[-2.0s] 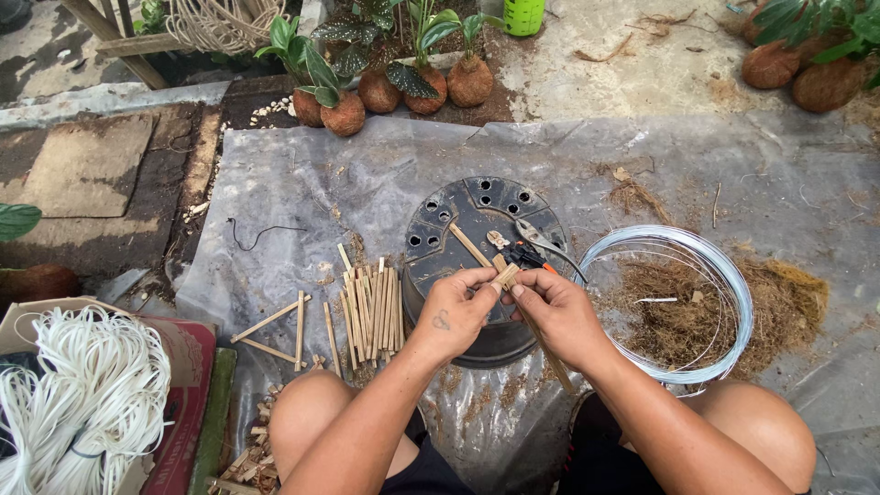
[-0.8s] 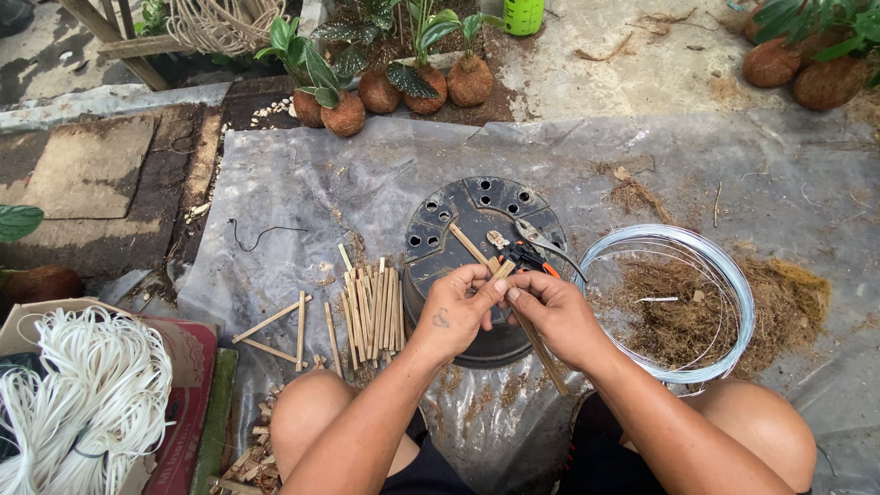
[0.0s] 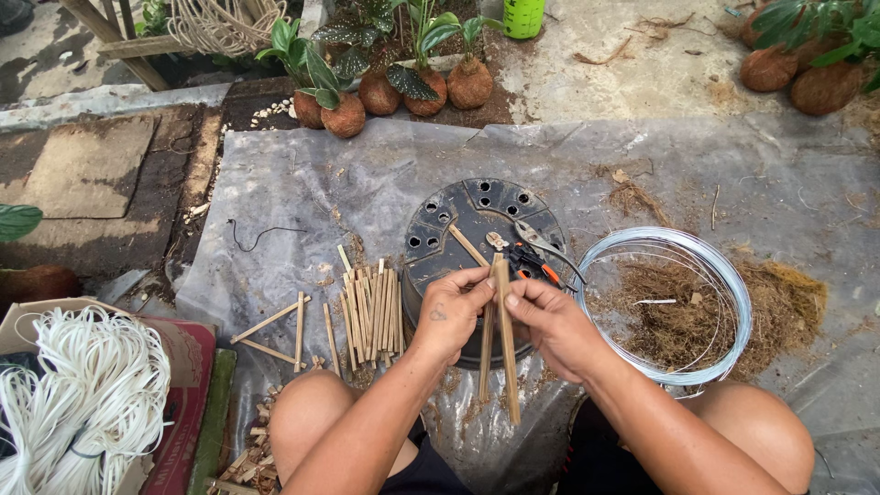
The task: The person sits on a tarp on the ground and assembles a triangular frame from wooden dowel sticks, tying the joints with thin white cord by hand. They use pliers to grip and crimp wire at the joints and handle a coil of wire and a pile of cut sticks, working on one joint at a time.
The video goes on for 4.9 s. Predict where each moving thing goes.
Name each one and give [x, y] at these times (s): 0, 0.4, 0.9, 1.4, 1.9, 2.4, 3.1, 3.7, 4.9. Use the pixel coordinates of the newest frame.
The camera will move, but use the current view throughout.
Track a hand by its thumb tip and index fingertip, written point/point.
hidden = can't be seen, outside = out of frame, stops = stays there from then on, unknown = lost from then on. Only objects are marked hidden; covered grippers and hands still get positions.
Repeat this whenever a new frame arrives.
wooden stick: [507, 340] [524, 322] [533, 285] [523, 314] [525, 320] [526, 332] stops
wooden stick: [488, 337] [503, 282] [485, 274] [482, 281] [479, 284] [477, 286] [478, 287] stops
left hand: [493, 281]/[497, 271] [492, 282]/[498, 283] [484, 273]/[488, 274] [488, 281]/[492, 276] [492, 284]/[497, 276] [499, 282]/[501, 279] [501, 288]/[501, 283] [502, 287]/[503, 281] [500, 291]/[506, 291]
right hand: [512, 297]/[499, 298] [514, 296]/[504, 294] [526, 294]/[537, 269] [509, 305]/[503, 295] [509, 303]/[501, 292] [506, 307]/[498, 286] [507, 308]/[499, 287] [507, 308]/[500, 286] [504, 312]/[491, 297]

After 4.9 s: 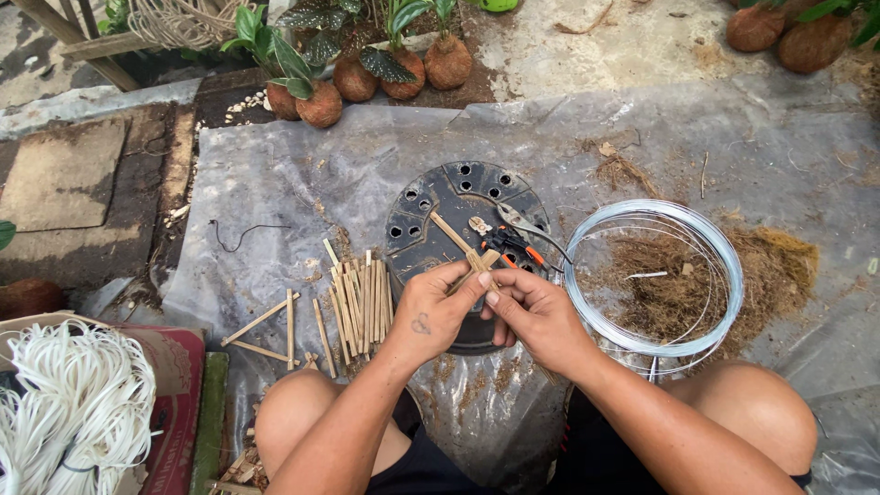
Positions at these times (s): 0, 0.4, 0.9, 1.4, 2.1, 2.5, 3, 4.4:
wooden stick: [512, 319] [449, 305] [447, 323] [463, 337] [478, 364] [496, 376] [498, 365] [513, 408]
wooden stick: [463, 279] [390, 276] [394, 285] [413, 308] [439, 333] [452, 327] [445, 314] [474, 350]
left hand: [485, 276]/[492, 275] [410, 276]/[410, 270] [410, 292]/[410, 273] [436, 309]/[427, 311] [463, 339]/[455, 336] [481, 331]/[474, 338] [476, 313]/[484, 302] [499, 361]/[513, 345]
right hand: [491, 297]/[477, 282] [713, 222]/[696, 209] [783, 299]/[769, 274] [736, 329]/[717, 307] [602, 366]/[594, 360] [648, 319]/[636, 299] [637, 261]/[615, 255] [795, 256]/[799, 245]

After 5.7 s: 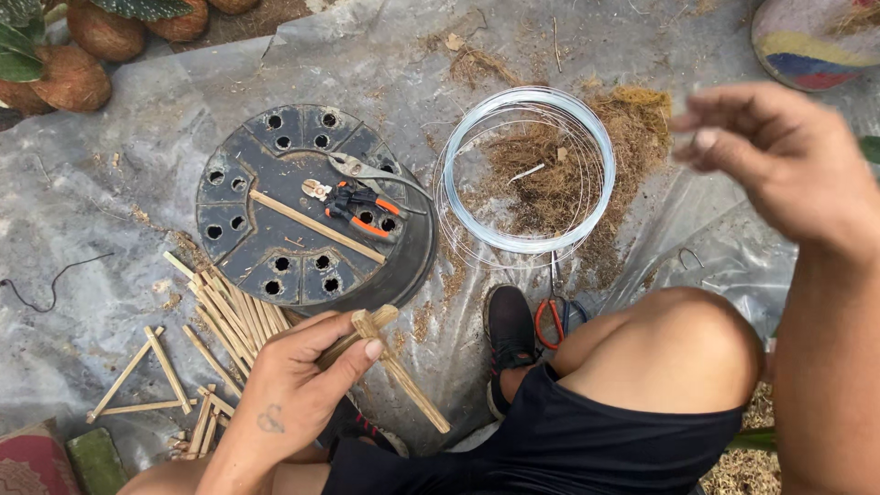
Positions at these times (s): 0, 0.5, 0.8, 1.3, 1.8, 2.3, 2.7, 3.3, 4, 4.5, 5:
wooden stick: [401, 374] [377, 382] [374, 382] [379, 378] [384, 375] [384, 371] [384, 373] [390, 380] [385, 420] [352, 433] [354, 440]
wooden stick: [344, 342] [316, 353] [313, 356] [319, 351] [326, 348] [322, 351] [324, 353] [333, 361] [334, 409] [331, 439] [369, 424]
coil of silver wire: [528, 170] [528, 170] [528, 172] [531, 171] [531, 168] [530, 171] [532, 173] [533, 174] [538, 178] [542, 182] [544, 182]
left hand: [374, 351]/[381, 318] [343, 356]/[349, 333] [338, 359]/[344, 332] [346, 355]/[350, 331] [352, 353]/[358, 330] [354, 348]/[361, 324] [356, 351]/[359, 327] [366, 361]/[372, 344] [361, 415]/[360, 385] [338, 438]/[350, 410] [345, 438]/[358, 415]
right hand: [707, 139]/[697, 104] [549, 260]/[564, 255] [560, 248]/[566, 251] [672, 142]/[672, 144] [693, 75]/[699, 81] [697, 74]/[701, 81] [672, 135]/[684, 127] [616, 192]/[623, 177] [457, 218]/[453, 211] [446, 211]/[451, 212] [451, 211]/[457, 211]

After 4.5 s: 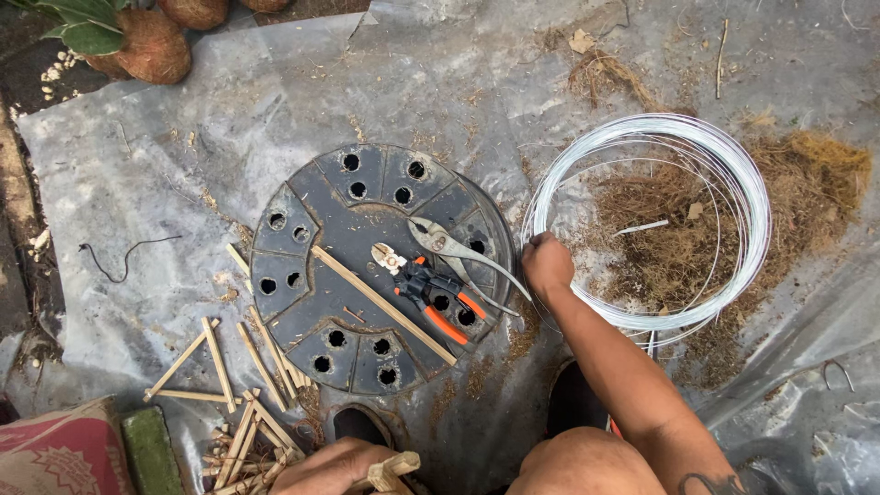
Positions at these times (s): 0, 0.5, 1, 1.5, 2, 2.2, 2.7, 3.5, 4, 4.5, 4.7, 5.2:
wooden stick: [388, 481] [388, 484] [385, 478] [423, 470] [448, 468] [455, 469] [474, 447] [576, 407] [530, 395] [540, 332] [524, 346] [465, 397]
wooden stick: [366, 483] [406, 470] [405, 464] [387, 447] [394, 438] [395, 439] [400, 389] [511, 344] [446, 356] [439, 331] [411, 335] [381, 345]
coil of silver wire: [650, 223] [653, 222] [653, 221] [647, 219] [645, 218] [646, 220] [658, 239] [646, 239] [650, 250] [649, 236] [651, 242] [640, 293]
left hand: [373, 484]/[389, 453] [380, 481]/[396, 455] [378, 472]/[399, 449] [410, 467]/[413, 433] [426, 451]/[430, 408] [433, 450]/[434, 407] [443, 407]/[460, 368] [603, 376]/[591, 349] [548, 385]/[528, 356] [530, 348]/[520, 323] [527, 341]/[524, 313] [423, 337]/[430, 327]
right hand: [524, 234]/[530, 234] [531, 234]/[537, 232] [528, 259]/[543, 249] [568, 254]/[563, 251] [627, 210]/[621, 202] [660, 181]/[644, 173] [747, 235]/[749, 214] [608, 165]/[575, 161] outside unknown

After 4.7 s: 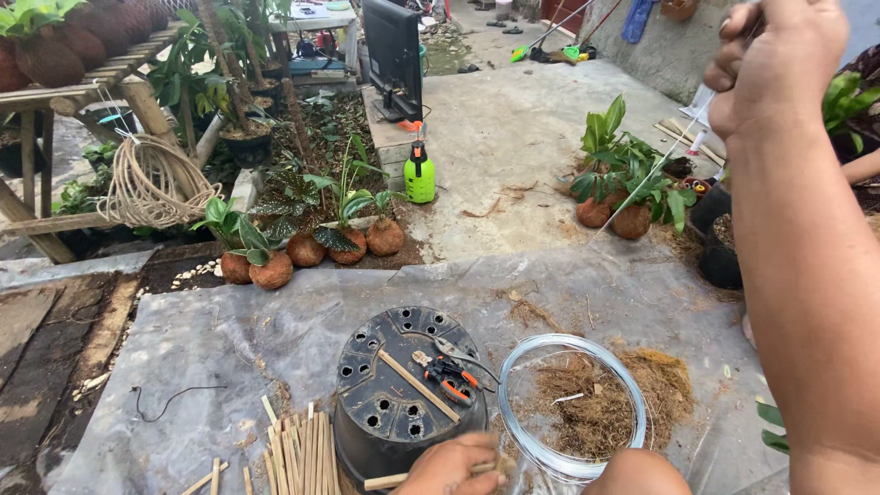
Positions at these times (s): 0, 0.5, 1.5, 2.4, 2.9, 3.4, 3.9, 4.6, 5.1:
wooden stick: [496, 483] [458, 478] outside outside outside outside outside outside outside
wooden stick: [406, 480] [404, 435] [387, 461] [390, 468] outside outside outside outside outside
coil of silver wire: [572, 407] [557, 407] stops
left hand: [498, 479]/[495, 466] [436, 419]/[435, 429] [428, 447]/[421, 459] [428, 451]/[425, 466] [433, 477]/[425, 490] outside [436, 481]/[421, 492] [433, 487]/outside [440, 487]/outside
right hand: outside [504, 367]/[487, 359] [446, 451]/[449, 468] [456, 458]/[451, 479] [446, 473]/[442, 481] [442, 465]/[443, 463] [458, 475]/[457, 470] outside outside

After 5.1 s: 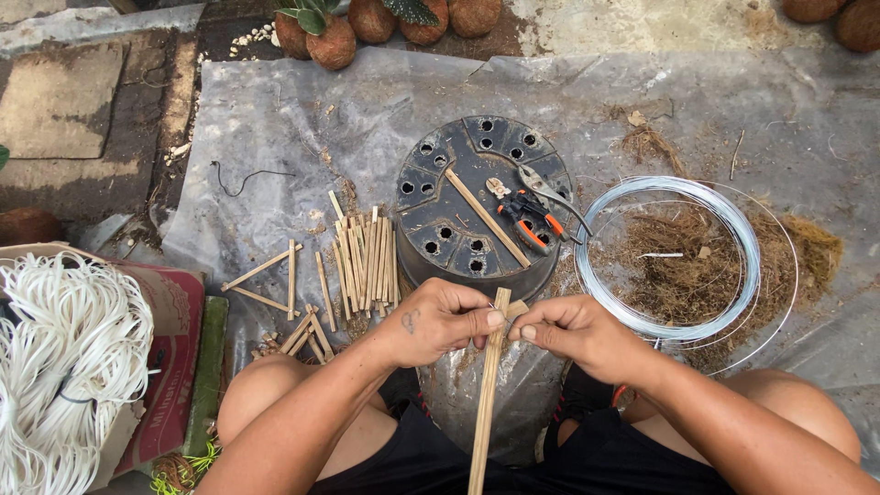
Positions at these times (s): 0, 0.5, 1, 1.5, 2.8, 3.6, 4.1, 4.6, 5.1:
wooden stick: [488, 392] [491, 414] [476, 380] [482, 369] [474, 380] [484, 356] [465, 333] [475, 351] [473, 347]
wooden stick: [454, 322] [463, 351] [421, 337] [449, 321] [433, 330] [437, 304] [409, 303] [414, 316] [413, 311]
left hand: [501, 318]/[494, 339] [520, 357]/[505, 371] [496, 326]/[485, 329] [499, 312]/[487, 323] [499, 320]/[491, 317] [490, 288]/[487, 297] [472, 270]/[468, 275] [490, 291]/[484, 288] [487, 277]/[481, 278]
right hand: [526, 334]/[513, 337] [509, 314]/[500, 309] [518, 329]/[513, 319] [534, 328]/[522, 318] [520, 323]/[500, 305] [531, 298]/[511, 283] [512, 307]/[506, 294] [513, 294]/[504, 282] [516, 278]/[511, 267]

